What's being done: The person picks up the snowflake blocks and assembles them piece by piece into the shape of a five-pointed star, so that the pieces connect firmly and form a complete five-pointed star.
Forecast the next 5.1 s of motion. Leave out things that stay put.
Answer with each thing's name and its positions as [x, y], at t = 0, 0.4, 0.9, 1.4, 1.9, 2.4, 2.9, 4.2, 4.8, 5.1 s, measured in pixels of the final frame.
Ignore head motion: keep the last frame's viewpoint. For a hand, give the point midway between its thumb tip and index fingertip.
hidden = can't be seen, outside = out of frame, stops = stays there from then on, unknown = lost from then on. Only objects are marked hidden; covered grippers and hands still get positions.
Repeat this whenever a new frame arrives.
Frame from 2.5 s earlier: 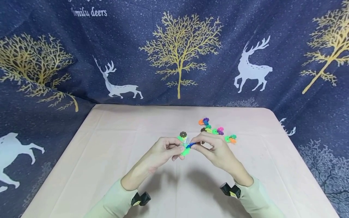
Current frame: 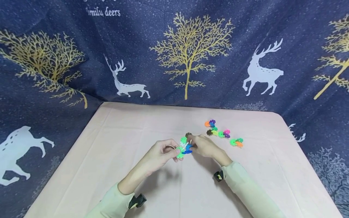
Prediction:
green and white snowflake block assembly: [181, 152] [181, 152] [180, 152] [181, 152] [183, 153] [183, 153] [184, 153] [189, 154] [194, 150] [195, 149]
dark blue snowflake block: [187, 152] [186, 153] [186, 152] [187, 153] [188, 156] [188, 156] [189, 157] [194, 158] [199, 155] [200, 156]
light blue snowflake block: [189, 147] [189, 146] [194, 141] [197, 141] [196, 145] [196, 145] [196, 146] [200, 147] [206, 144] [209, 145]
left hand: [180, 152] [179, 152] [179, 152] [179, 151] [181, 153] [181, 153] [181, 153] [185, 154] [189, 151] [191, 158]
right hand: [188, 148] [189, 146] [192, 142] [195, 139] [194, 142] [194, 142] [194, 143] [198, 144] [204, 142] [208, 143]

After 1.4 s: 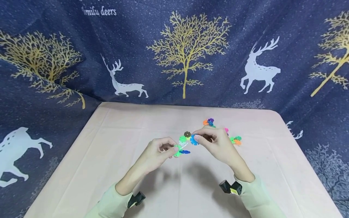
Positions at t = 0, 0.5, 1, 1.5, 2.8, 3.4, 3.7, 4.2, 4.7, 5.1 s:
green and white snowflake block assembly: [179, 151] [181, 151] [181, 152] [181, 152] [187, 153] [192, 148] [193, 147] [191, 147] stops
dark blue snowflake block: [185, 152] [186, 154] [186, 155] [186, 155] [192, 157] [196, 153] [197, 154] [195, 155] stops
light blue snowflake block: [194, 140] [193, 143] [193, 144] [193, 144] [196, 145] [202, 142] [204, 143] [202, 145] [199, 142] [198, 142]
left hand: [177, 150] [179, 152] [179, 152] [179, 152] [183, 153] [187, 149] [188, 156] [188, 155] [187, 154] [187, 151]
right hand: [193, 137] [192, 140] [192, 141] [192, 142] [195, 143] [201, 140] [206, 141] [203, 142] [200, 140] [196, 139]

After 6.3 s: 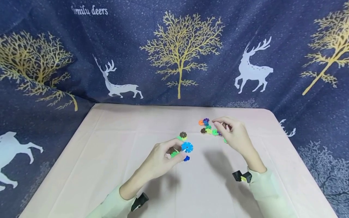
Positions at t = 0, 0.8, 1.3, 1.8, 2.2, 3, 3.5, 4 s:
green and white snowflake block assembly: [175, 154] [171, 160] [171, 162] [171, 162] [171, 163] [168, 163] [167, 162] [165, 161]
dark blue snowflake block: [187, 159] [177, 160] [178, 161] [178, 161] [179, 163] [175, 164] [172, 163] [169, 162]
light blue snowflake block: [187, 147] [181, 149] [180, 149] [180, 150] [182, 150] [181, 153] [180, 152] [178, 153]
green and orange snowflake block cluster: [226, 140] [229, 140] [227, 139] [216, 136] [201, 134] [180, 141] [177, 142] [179, 146]
left hand: [185, 153] [178, 151] [177, 151] [177, 151] [179, 153] [178, 152] [177, 151] [176, 151]
right hand: [214, 123] [230, 136] [232, 138] [221, 135] [207, 132] [186, 137] [186, 138] [184, 140]

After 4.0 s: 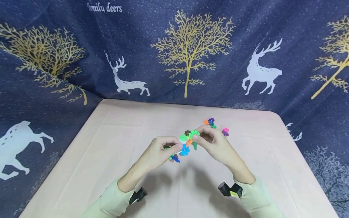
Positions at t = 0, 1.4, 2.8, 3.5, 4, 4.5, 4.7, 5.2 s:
green and white snowflake block assembly: [171, 157] hidden [166, 164] [172, 166] [173, 168] [174, 169] [176, 168] [180, 165]
dark blue snowflake block: [176, 159] [181, 161] [173, 164] [179, 166] [180, 166] [181, 166] [183, 165] [187, 160]
light blue snowflake block: [184, 150] [190, 154] [177, 154] [177, 156] [178, 156] [179, 155] [180, 155] [183, 152]
green and orange snowflake block cluster: [193, 139] [196, 143] [179, 140] [175, 145] stops
brown snowflake block: [188, 133] [188, 133] [188, 133] [188, 133] [190, 134] [191, 131] [191, 131] [195, 133]
left hand: [182, 148] [188, 151] [178, 143] [174, 145] [175, 145] stops
right hand: [191, 138] [196, 142] [187, 130] [187, 133] [190, 136] [191, 134] [191, 134] [195, 136]

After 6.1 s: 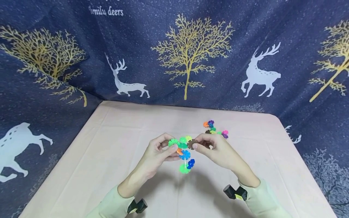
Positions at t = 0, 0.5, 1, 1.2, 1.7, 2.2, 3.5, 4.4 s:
green and white snowflake block assembly: [185, 168] [192, 167] [194, 169] [195, 168] [198, 169] [195, 167] [188, 170] [187, 169]
dark blue snowflake block: [191, 163] [197, 162] [200, 163] [200, 163] [202, 162] [198, 160] [191, 163] [191, 164]
brown snowflake block: [193, 144] [193, 144] [195, 145] [194, 144] [192, 145] [189, 144] [183, 143] [183, 143]
green, purple and pink snowflake block cluster: [224, 134] [224, 134] [224, 134] [224, 134] [224, 134] hidden [222, 134] [216, 133]
left hand: [177, 146] [176, 148] [178, 149] [180, 146] [187, 148] [184, 149] [179, 146] [180, 145]
right hand: [191, 147] [192, 148] [194, 149] [193, 148] [192, 148] [205, 134] [223, 136] [217, 134]

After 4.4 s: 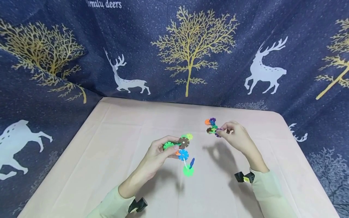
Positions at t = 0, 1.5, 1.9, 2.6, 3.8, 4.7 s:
green and white snowflake block assembly: [188, 170] [181, 176] [182, 180] [181, 182] [179, 178] [179, 178]
dark blue snowflake block: [191, 163] [187, 172] [189, 176] [187, 178] [186, 175] [186, 174]
light blue snowflake block: [183, 155] [182, 162] [183, 164] [183, 165] [182, 162] [181, 162]
brown snowflake block: [184, 142] [187, 151] stops
green, purple and pink snowflake block cluster: [218, 132] [202, 145] [203, 146] [202, 145] [205, 143] [194, 145]
left hand: [180, 144] [183, 151] stops
right hand: [219, 132] [200, 140] [200, 140] [198, 141] [201, 145] [196, 142]

